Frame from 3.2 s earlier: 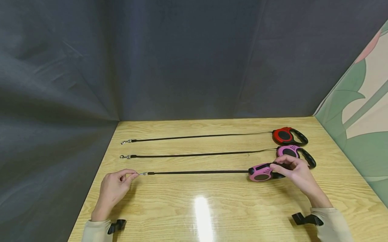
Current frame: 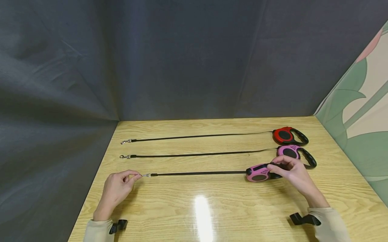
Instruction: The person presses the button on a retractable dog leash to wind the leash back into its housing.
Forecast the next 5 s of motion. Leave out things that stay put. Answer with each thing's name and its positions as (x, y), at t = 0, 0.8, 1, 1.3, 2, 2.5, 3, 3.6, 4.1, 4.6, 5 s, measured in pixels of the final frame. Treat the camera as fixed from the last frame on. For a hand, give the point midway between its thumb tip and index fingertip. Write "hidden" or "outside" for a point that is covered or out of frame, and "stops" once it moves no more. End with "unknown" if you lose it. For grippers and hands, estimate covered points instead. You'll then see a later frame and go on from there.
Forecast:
pink retractable dog leash: (260, 173) (259, 173) (260, 173) (259, 174) (256, 173) (255, 174) (254, 174) (251, 174) (249, 174) stops
left hand: (145, 175) (146, 176) (146, 176) (146, 176) (147, 176) (148, 176) (149, 176) (150, 176) (152, 177) (154, 177) (155, 178)
right hand: (274, 166) (273, 167) (273, 167) (273, 167) (271, 167) (269, 168) (268, 168) (264, 167) (262, 168) (260, 168) (259, 168)

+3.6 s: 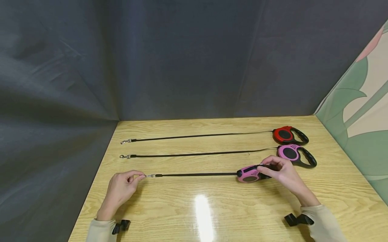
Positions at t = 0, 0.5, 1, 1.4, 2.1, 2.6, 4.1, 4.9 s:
pink retractable dog leash: (251, 174) (249, 174) (247, 174) (246, 174) (243, 175) (242, 175) stops
left hand: (150, 176) (152, 177) (154, 177) (155, 178) (157, 178) (157, 179) (159, 179) (161, 179)
right hand: (264, 167) (262, 168) (260, 168) (259, 168) (255, 168) (255, 168) stops

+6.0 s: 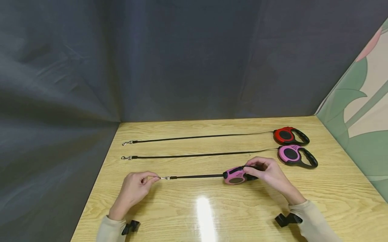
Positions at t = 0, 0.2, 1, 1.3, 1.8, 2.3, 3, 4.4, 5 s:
pink retractable dog leash: (237, 175) (235, 176) (233, 175) (232, 175) (230, 176) (226, 176) (222, 178) (215, 179) (212, 178)
left hand: (164, 178) (167, 178) (170, 178) (171, 178) (173, 179) (174, 180) (175, 181) (179, 182) (180, 182)
right hand: (249, 168) (247, 169) (245, 168) (243, 168) (242, 168) (238, 169) (233, 171) (225, 172) (223, 171)

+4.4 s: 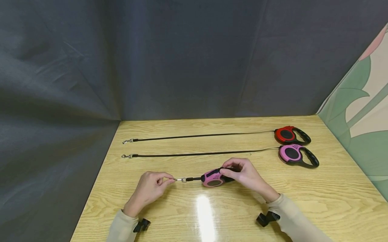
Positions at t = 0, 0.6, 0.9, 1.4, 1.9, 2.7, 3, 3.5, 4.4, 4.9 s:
pink retractable dog leash: (215, 178) (213, 178) (212, 178) (209, 179) (209, 179) (206, 179) (205, 177) (207, 174) (205, 174) (206, 178)
left hand: (180, 181) (180, 181) (180, 182) (181, 182) (181, 183) (189, 183) (196, 179) (199, 181) (200, 175) (202, 180)
right hand: (226, 171) (223, 171) (222, 171) (219, 171) (218, 171) (217, 169) (218, 166) (220, 162) (218, 176) (219, 179)

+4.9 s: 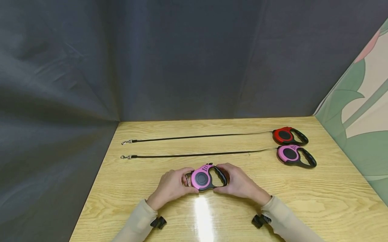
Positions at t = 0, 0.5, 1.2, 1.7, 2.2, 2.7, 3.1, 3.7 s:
left hand: (201, 180) (202, 183) (185, 173) (176, 171) (164, 164) (148, 159) (138, 155) (127, 155)
right hand: (218, 179) (219, 180) (232, 168) (249, 163) (262, 158) (282, 151) (294, 147) (305, 148)

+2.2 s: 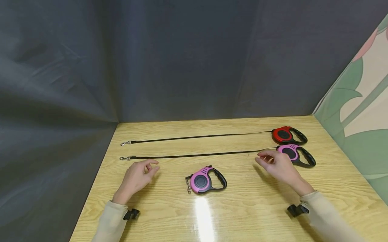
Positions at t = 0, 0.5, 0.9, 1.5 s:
left hand: (163, 165) (147, 160) (137, 157) (126, 156)
right hand: (261, 158) (281, 151) (293, 146) (305, 147)

